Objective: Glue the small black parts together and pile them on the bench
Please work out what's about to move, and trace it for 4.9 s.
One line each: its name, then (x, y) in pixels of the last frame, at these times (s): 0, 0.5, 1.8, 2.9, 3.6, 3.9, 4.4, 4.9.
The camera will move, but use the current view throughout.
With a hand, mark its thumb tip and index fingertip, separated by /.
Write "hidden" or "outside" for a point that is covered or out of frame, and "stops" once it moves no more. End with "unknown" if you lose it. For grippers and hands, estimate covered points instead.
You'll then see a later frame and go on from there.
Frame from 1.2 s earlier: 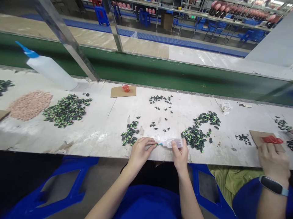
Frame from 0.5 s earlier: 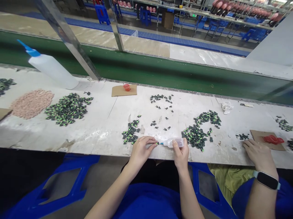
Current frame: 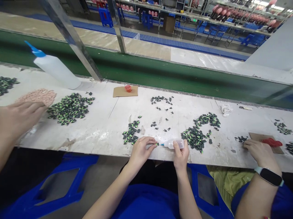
small glue bottle with blue tip: (174, 144) (180, 138) (175, 130) stops
small black and green part: (157, 144) (157, 144) (156, 144) (162, 144) (165, 146) (166, 149) (167, 147) (169, 146)
tiny black part: (157, 128) (157, 129) (164, 140) (164, 144) (167, 145) (168, 149) (168, 147) (170, 146)
left hand: (155, 145)/(155, 143) (154, 128)/(157, 129) (156, 144)/(158, 141) (161, 146)/(164, 144) (163, 148)/(166, 147) (165, 151)/(166, 152) (163, 148)/(167, 144) (164, 146)/(167, 144)
right hand: (176, 141)/(179, 146) (174, 137)/(184, 138) (166, 141)/(164, 141) (165, 146)/(164, 145) (166, 149)/(167, 146) (166, 151)/(173, 150) (169, 148)/(172, 141) (173, 146)/(175, 143)

